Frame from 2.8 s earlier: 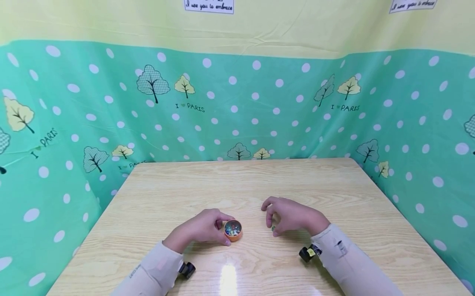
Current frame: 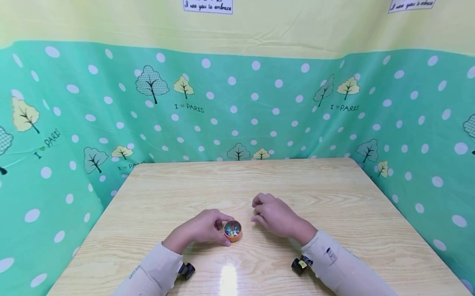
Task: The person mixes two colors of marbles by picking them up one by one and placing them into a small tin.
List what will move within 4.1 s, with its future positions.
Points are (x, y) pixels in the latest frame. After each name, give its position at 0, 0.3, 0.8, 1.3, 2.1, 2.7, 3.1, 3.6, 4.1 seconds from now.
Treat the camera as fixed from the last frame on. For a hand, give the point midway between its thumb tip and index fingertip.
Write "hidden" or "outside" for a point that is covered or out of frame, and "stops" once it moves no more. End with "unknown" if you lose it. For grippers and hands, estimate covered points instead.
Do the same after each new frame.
green glass marble: hidden hidden (252, 217) (249, 219) (245, 220) (242, 221) stops
right hand: (252, 221) (250, 220) (248, 223) (247, 223) (242, 225) stops

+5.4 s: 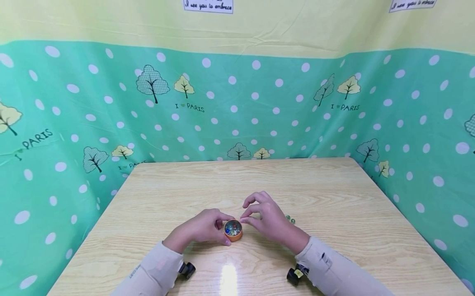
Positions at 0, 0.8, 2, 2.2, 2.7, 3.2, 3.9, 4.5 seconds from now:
right hand: (240, 223) (246, 222) (262, 221) (266, 218) (273, 214) (280, 213) (287, 217) (287, 218)

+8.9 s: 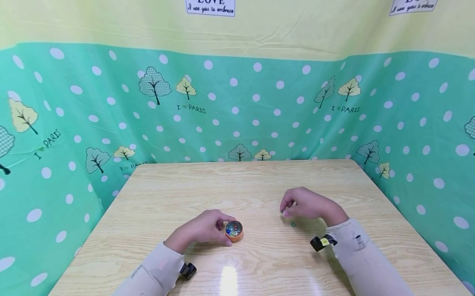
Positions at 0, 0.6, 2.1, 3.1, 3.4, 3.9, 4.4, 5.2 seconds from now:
green glass marble: (283, 214) (275, 206) (263, 209) (258, 209) (256, 210) (253, 212) (250, 215) (246, 220)
right hand: (281, 214) (272, 209) (260, 213) (255, 212) (253, 214) (250, 216) (247, 219) (242, 224)

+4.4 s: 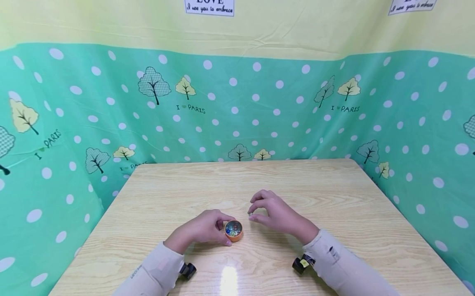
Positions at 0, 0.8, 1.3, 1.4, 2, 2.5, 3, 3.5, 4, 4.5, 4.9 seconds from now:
green glass marble: (250, 215) (246, 220) (242, 224) (241, 224) (239, 227) (239, 227) (238, 228) hidden hidden hidden hidden
right hand: (247, 219) (242, 224) (238, 228) (238, 228) (236, 229) (235, 230) (236, 230) (238, 228) (244, 228) (251, 226) (256, 223)

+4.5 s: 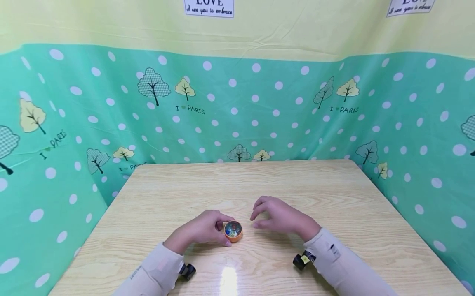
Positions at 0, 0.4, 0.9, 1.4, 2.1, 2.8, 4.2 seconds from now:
right hand: (250, 226) (255, 224) (263, 221) (272, 221) (286, 229) (290, 230) (291, 230)

